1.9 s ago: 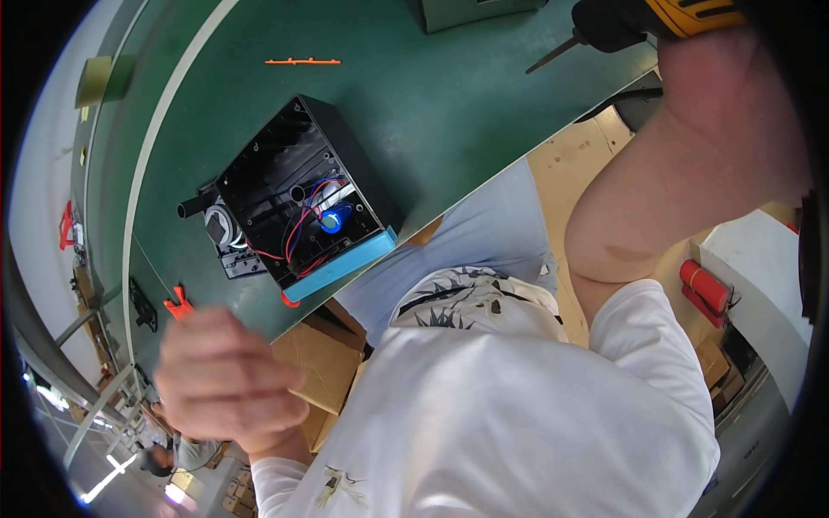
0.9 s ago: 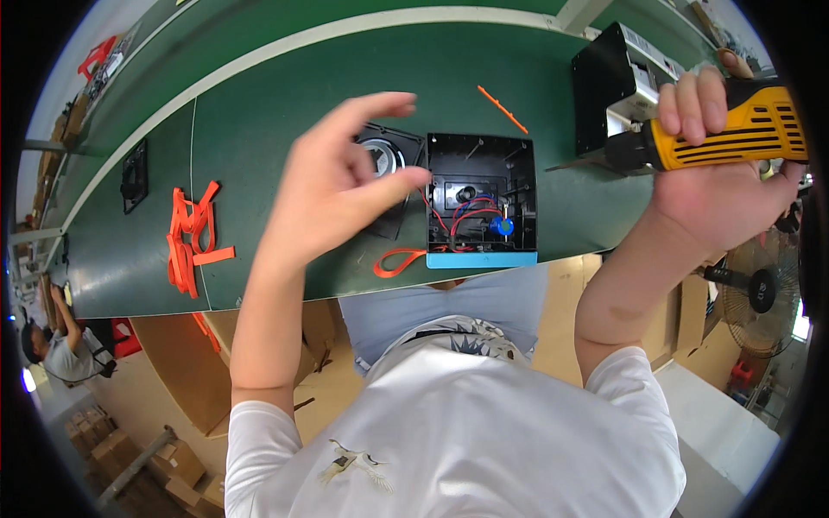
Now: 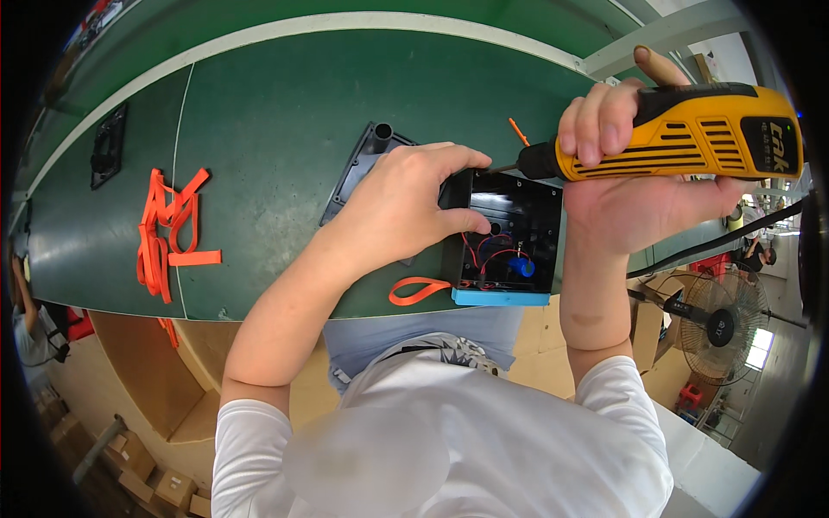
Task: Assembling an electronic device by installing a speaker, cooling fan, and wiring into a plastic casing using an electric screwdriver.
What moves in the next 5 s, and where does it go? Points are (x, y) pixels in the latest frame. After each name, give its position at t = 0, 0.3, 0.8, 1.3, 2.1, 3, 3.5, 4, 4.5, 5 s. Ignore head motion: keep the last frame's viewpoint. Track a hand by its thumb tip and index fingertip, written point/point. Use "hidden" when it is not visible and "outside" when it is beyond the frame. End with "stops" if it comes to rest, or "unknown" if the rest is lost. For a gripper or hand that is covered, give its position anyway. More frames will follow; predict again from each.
yellow electric screwdriver: (674, 133) (661, 119) (693, 118) (642, 61) (628, 57) (708, 132) (758, 193) (705, 157) (707, 148) (712, 142)
black casing with blue panel: (505, 238) (504, 237) (510, 241) (474, 254) (468, 251) (467, 245) (503, 250) (503, 237) stops
left hand: (482, 223)/(485, 162) (481, 224)/(483, 163) (481, 227)/(483, 165) (449, 219)/(437, 170) (451, 215)/(436, 162) (448, 215)/(442, 155) (463, 221)/(470, 161) (471, 222)/(472, 164) (476, 227)/(468, 167) (476, 226)/(465, 168)
right hand: (765, 200)/(621, 43) (760, 155)/(629, 60) (749, 170)/(621, 55) (718, 148)/(566, 52) (710, 147)/(550, 25) (735, 163)/(638, 70) (744, 218)/(674, 94) (724, 208)/(633, 81) (735, 204)/(623, 75) (746, 174)/(620, 86)

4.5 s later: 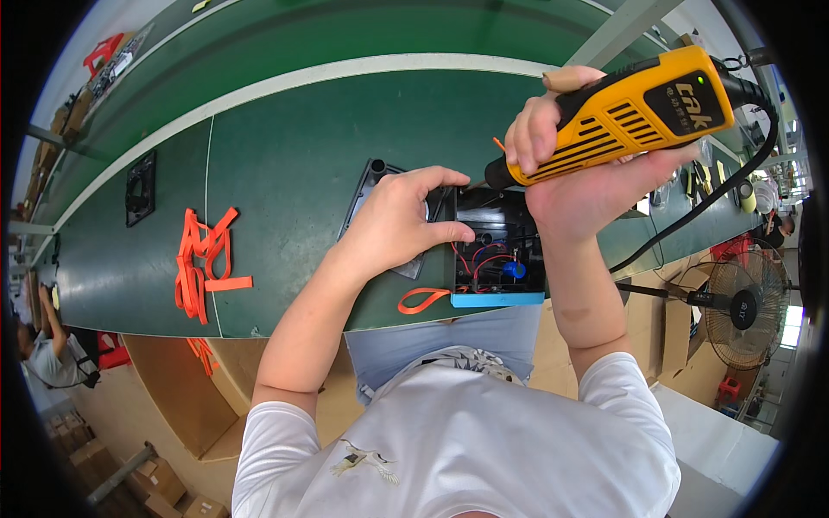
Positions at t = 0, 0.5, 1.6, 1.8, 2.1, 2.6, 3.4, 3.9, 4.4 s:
yellow electric screwdriver: (615, 120) (607, 113) (735, 254) (725, 222) (698, 193) (727, 171) stops
black casing with blue panel: (496, 246) (496, 246) (500, 246) (500, 246) (500, 246) (500, 246) (495, 251) (500, 244) (458, 227)
black panel with speaker: (373, 205) (373, 205) (373, 205) (373, 205) (373, 205) (373, 205) (386, 204) (397, 204) (333, 192)
left hand: (469, 238)/(458, 187) (468, 238)/(455, 188) (471, 312)/(453, 317) (405, 367)/(392, 374) (367, 329)/(352, 304) (397, 277)/(391, 261) (399, 282)/(348, 235) (422, 251)/(360, 199) (359, 233)/(292, 203)
right hand: (700, 169)/(556, 79) (701, 136)/(548, 91) (776, 252)/(767, 197) (770, 248)/(734, 166) (740, 212)/(709, 157) (675, 221)/(673, 191) (517, 314)/(540, 215) (517, 315)/(538, 190) (478, 294)/(505, 176)

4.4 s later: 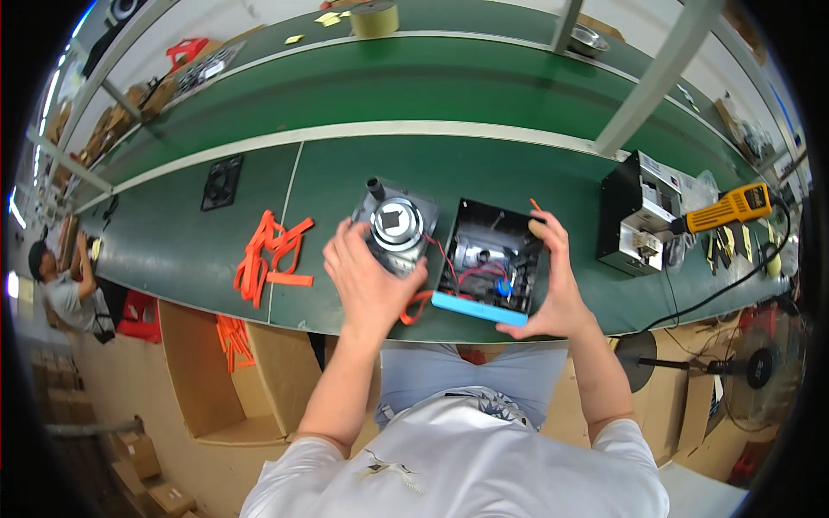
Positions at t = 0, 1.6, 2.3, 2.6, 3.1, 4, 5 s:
black casing with blue panel: (491, 260) (360, 170) stops
black panel with speaker: (395, 225) (302, 172) stops
thin orange plastic strip: (536, 206) (536, 206) (536, 206) (536, 206) (539, 211) (484, 178) (471, 174)
left hand: (412, 260)/(365, 223) (484, 184)/(470, 200) (451, 153)/(453, 184) (455, 160)/(457, 191) (456, 162)/(461, 191) (477, 177)/(476, 181) (470, 180)/(467, 188)
right hand: (501, 322)/(531, 223) (469, 186)/(467, 192) (499, 165)/(476, 174) (481, 186)/(486, 180) (548, 224)/(550, 205) (490, 193)/(498, 169) (485, 194)/(482, 179)

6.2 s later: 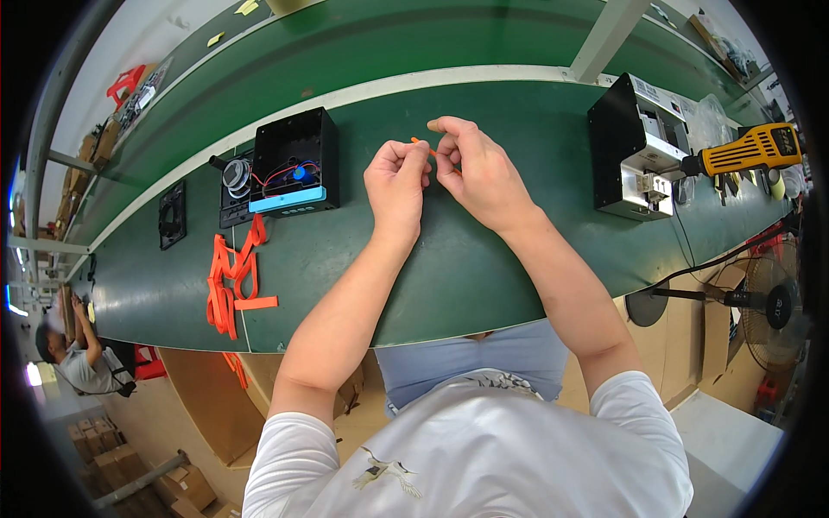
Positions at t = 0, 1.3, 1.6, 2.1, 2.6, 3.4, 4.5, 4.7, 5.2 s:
thin orange plastic strip: (426, 148) (444, 150) (444, 150) (434, 135) (441, 139) (452, 147) (489, 101) (510, 106) (491, 104)
left hand: (424, 143)/(422, 155) (421, 139)/(414, 153) (421, 139)/(417, 153) (424, 136)/(419, 139) (435, 154)/(439, 146) (450, 159)/(468, 148) (371, 46)/(365, 43) (426, 90)/(412, 91) (410, 50)/(408, 43)
right hand: (445, 161)/(438, 127) (493, 111)/(485, 99) (469, 124)/(473, 105) (455, 141)/(451, 139) (454, 153)/(445, 144) (466, 123)/(455, 119) (513, 93)/(506, 90) (521, 97)/(515, 94) (508, 94)/(498, 91)

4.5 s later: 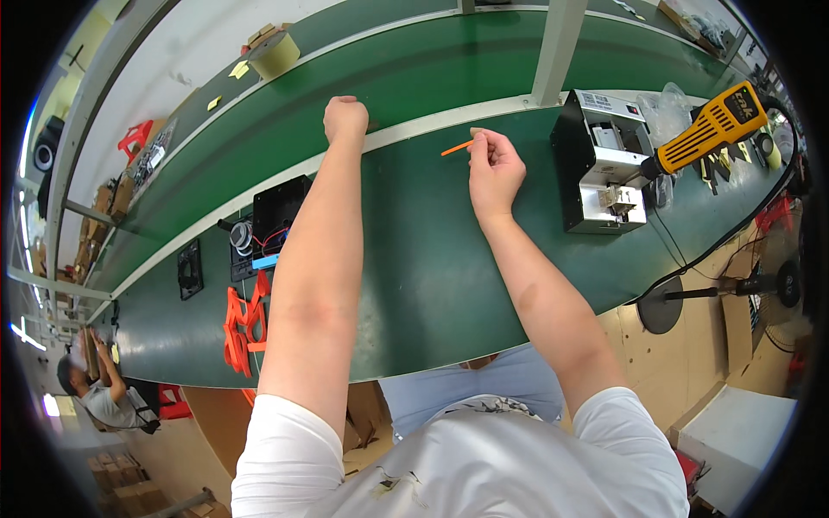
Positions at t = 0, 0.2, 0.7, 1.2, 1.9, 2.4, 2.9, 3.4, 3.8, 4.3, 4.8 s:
thin orange plastic strip: (459, 148) (477, 150) (458, 151) (439, 170) (409, 199) (418, 200) (415, 204) (415, 229) (413, 203) (417, 208) hidden
left hand: (363, 104)/(358, 101) (414, 140)/(403, 143) (393, 106)/(393, 98) (386, 204)/(399, 219) (401, 206)/(418, 208) (408, 210)/(424, 217) (408, 212)/(424, 225) (414, 212)/(426, 219) (407, 208)/(422, 216) (415, 217)/(429, 208) (399, 215)/(411, 226)
right hand: (485, 135)/(479, 133) (493, 137)/(489, 135) (480, 136)/(472, 135) (393, 199)/(392, 208) (414, 176)/(410, 189) (421, 166)/(418, 179) (414, 172)/(418, 186) (405, 188)/(416, 196) (409, 179)/(409, 190) (414, 173)/(414, 184) (399, 211)/(401, 216)

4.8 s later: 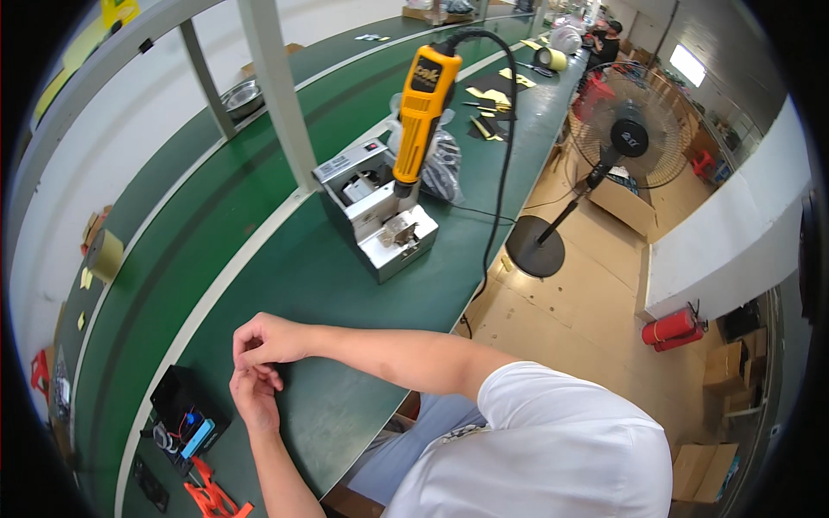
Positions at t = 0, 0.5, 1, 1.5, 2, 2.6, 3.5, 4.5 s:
left hand: (245, 366)/(260, 368) (263, 360)/(263, 338) (259, 340)/(270, 346) (269, 342)/(274, 342) (261, 339)/(270, 343) (270, 342)/(274, 331) (261, 334)/(277, 340) (252, 334)/(267, 341)
right hand: (240, 365)/(244, 367) (249, 344)/(252, 347) (252, 332)/(256, 334) (254, 311)/(260, 314) (255, 325)/(259, 329) (255, 308)/(261, 310) (255, 311)/(261, 319) (253, 322)/(255, 326)

